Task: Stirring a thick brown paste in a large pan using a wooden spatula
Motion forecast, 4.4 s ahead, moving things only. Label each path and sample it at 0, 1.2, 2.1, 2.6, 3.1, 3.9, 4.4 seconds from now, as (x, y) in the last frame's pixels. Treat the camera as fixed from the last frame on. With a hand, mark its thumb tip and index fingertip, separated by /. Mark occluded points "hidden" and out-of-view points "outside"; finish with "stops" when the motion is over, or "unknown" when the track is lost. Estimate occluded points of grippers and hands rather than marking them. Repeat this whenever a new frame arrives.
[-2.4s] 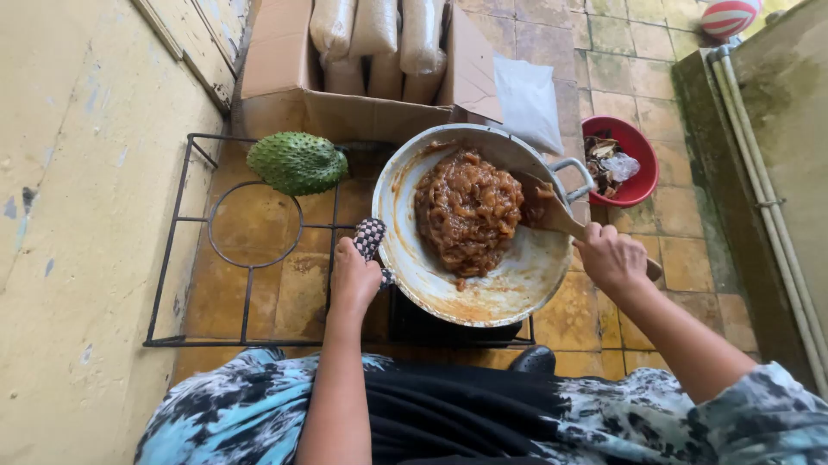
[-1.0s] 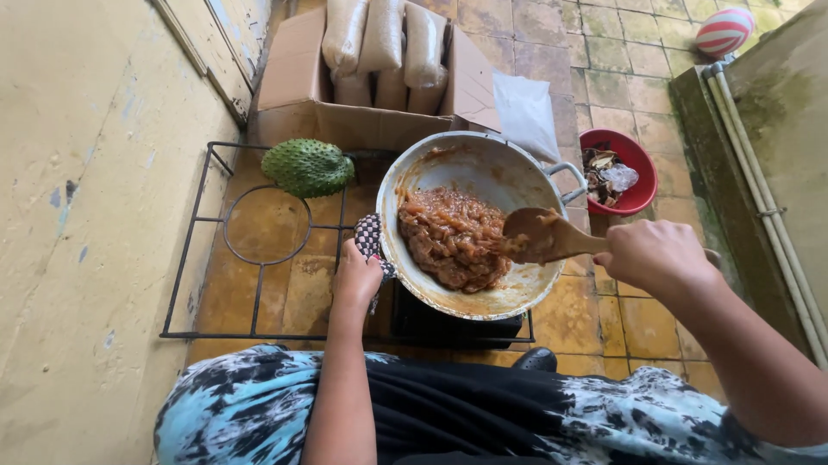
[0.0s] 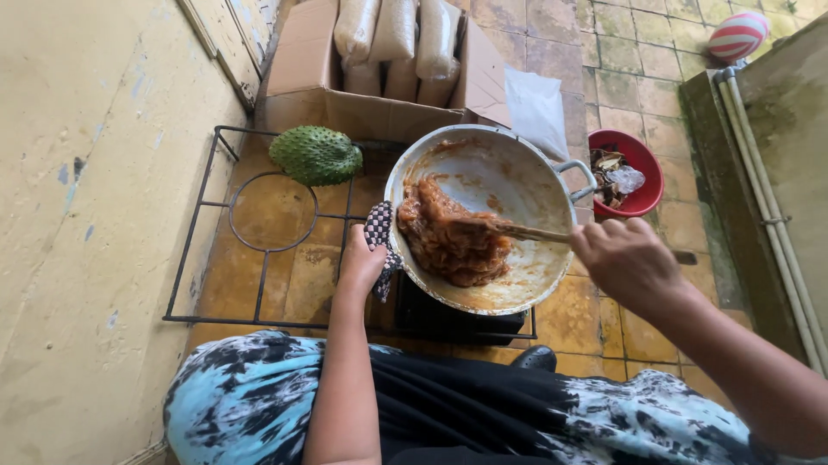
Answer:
wooden spatula: (530, 234) (475, 239) (510, 195) (534, 226) (573, 243) (466, 224) (524, 237)
right hand: (592, 245)/(588, 239) (473, 237)/(469, 242) (513, 251)/(529, 262) (554, 260)/(564, 249) (608, 251)/(616, 256) (471, 220)/(454, 236) (542, 246)/(519, 259)

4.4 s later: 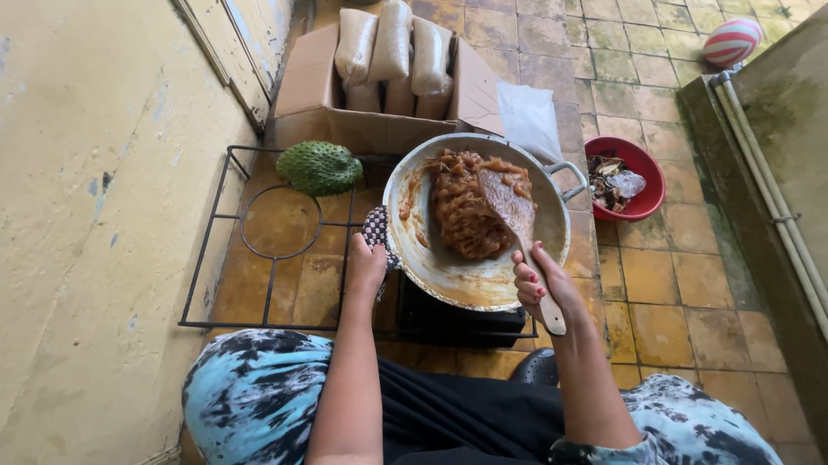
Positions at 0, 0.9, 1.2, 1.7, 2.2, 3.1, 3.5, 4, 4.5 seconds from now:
wooden spatula: (521, 235) (542, 235) (592, 229) (449, 253) (486, 207) (576, 258) (558, 194) (474, 192) (563, 217)
right hand: (539, 243)/(517, 257) (570, 258)/(590, 261) (624, 233)/(625, 247) (460, 274)/(464, 277) (491, 208)/(476, 219) (592, 275)/(601, 280) (569, 206)/(579, 183) (504, 192)/(502, 188) (620, 228)/(600, 212)

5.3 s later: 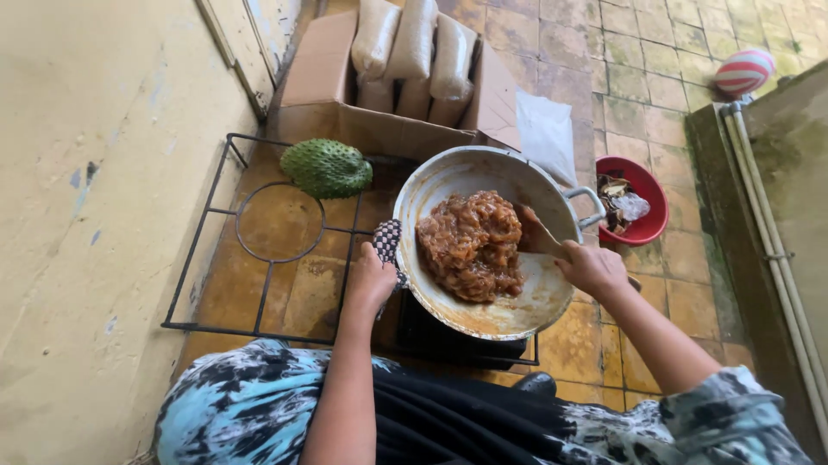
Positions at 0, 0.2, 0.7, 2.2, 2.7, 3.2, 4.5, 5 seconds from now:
wooden spatula: (550, 240) (517, 222) (511, 290) (467, 249) (536, 328) stops
large metal pan with brown paste: (486, 242) (484, 239) (488, 242) (489, 239) (488, 245) (504, 233) stops
checkered pot-holder cloth: (386, 242) (385, 238) (384, 238) (387, 240) (387, 238) (425, 199) (431, 207) (435, 206)
left hand: (385, 264)/(376, 255) (384, 262)/(373, 253) (386, 261)/(375, 252) (387, 263)/(375, 250) (395, 256)/(385, 246) (432, 217)/(421, 209) (444, 225)/(428, 219) (450, 221)/(432, 216)
right hand: (559, 263)/(564, 251) (533, 236)/(541, 231) (534, 293)/(535, 291) (480, 246)/(472, 261) (548, 310)/(555, 324) (563, 321)/(574, 314) (453, 369)/(463, 358) (453, 365)/(464, 363)

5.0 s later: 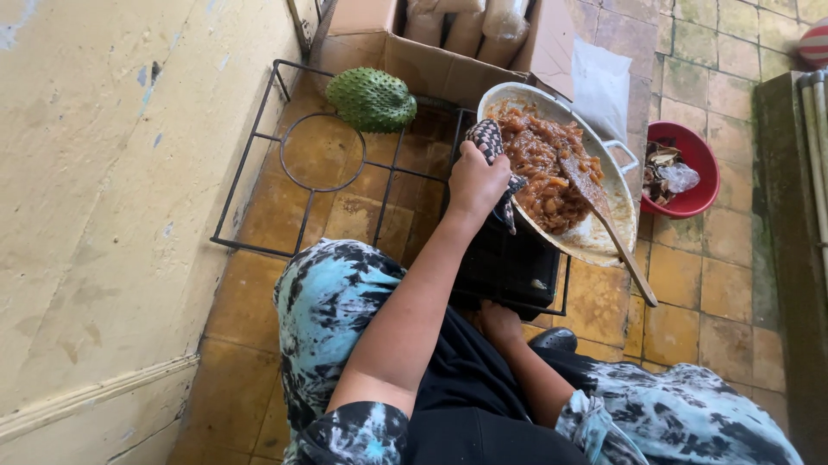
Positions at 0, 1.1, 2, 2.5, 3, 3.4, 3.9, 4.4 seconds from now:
wooden spatula: (604, 222) (604, 222) (614, 214) (588, 199) (600, 187) (636, 197) (552, 138) (585, 203)
large metal pan with brown paste: (556, 174) (529, 183) stops
checkered pot-holder cloth: (486, 141) (423, 169) (422, 166) (423, 167) (426, 169) stops
left hand: (501, 157)/(481, 153) (422, 189)/(413, 183) (424, 186)/(415, 181) (424, 187)/(416, 180) (426, 189)/(418, 180) stops
right hand: (478, 312)/(489, 312) (505, 300)/(508, 297) (645, 230)/(643, 236) (609, 221)/(603, 227) (636, 208)/(632, 211) (660, 225)/(661, 232) (587, 160)/(601, 154) (637, 228)/(630, 212)

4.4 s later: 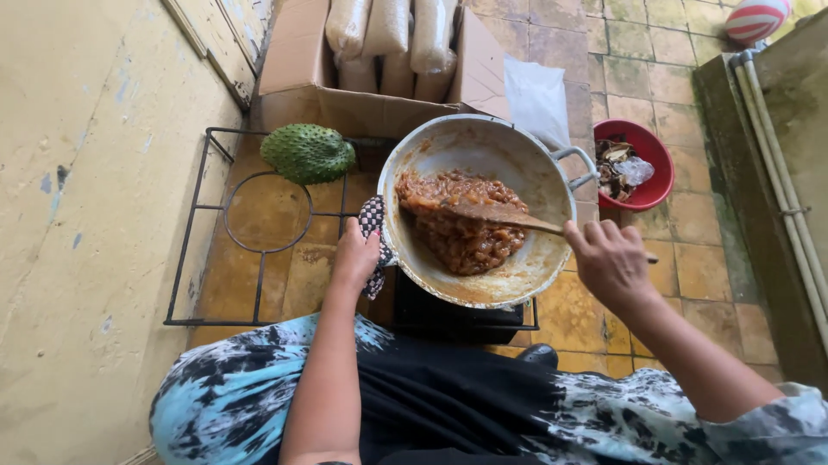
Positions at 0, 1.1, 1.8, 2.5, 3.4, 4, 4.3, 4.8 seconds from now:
wooden spatula: (530, 223) (503, 248) (503, 248) (508, 237) (579, 231) (461, 262) (474, 239) (516, 250)
right hand: (581, 243)/(572, 228) (529, 327)/(525, 320) (531, 339)/(523, 333) (538, 288)/(560, 269) (607, 254)/(626, 232) (453, 283)/(463, 297) (482, 239)/(468, 253) (531, 281)/(507, 302)

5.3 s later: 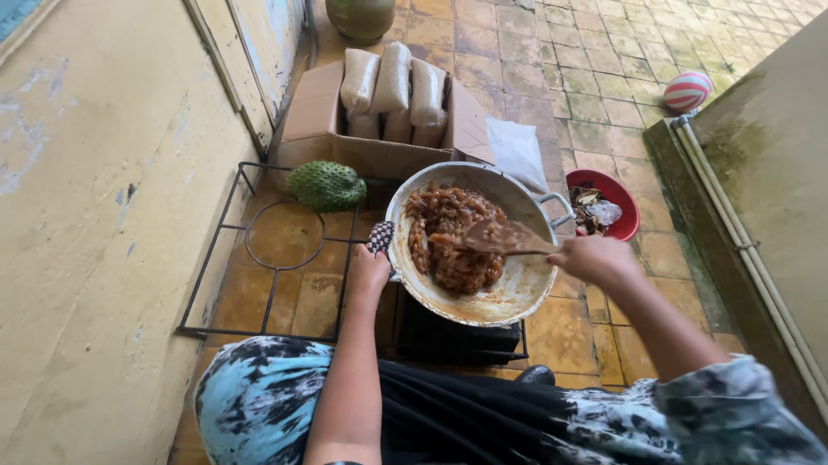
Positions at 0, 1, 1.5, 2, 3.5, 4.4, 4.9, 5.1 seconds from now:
wooden spatula: (524, 243) (454, 276) (506, 266) (519, 271) (569, 262) (459, 231) (500, 267) (510, 263)
right hand: (543, 257)/(561, 264) (448, 292)/(460, 299) (517, 264)/(501, 272) (528, 284)/(509, 302) (590, 262)/(599, 268) (460, 234)/(450, 245) (508, 272)/(491, 283) (524, 278)/(515, 297)

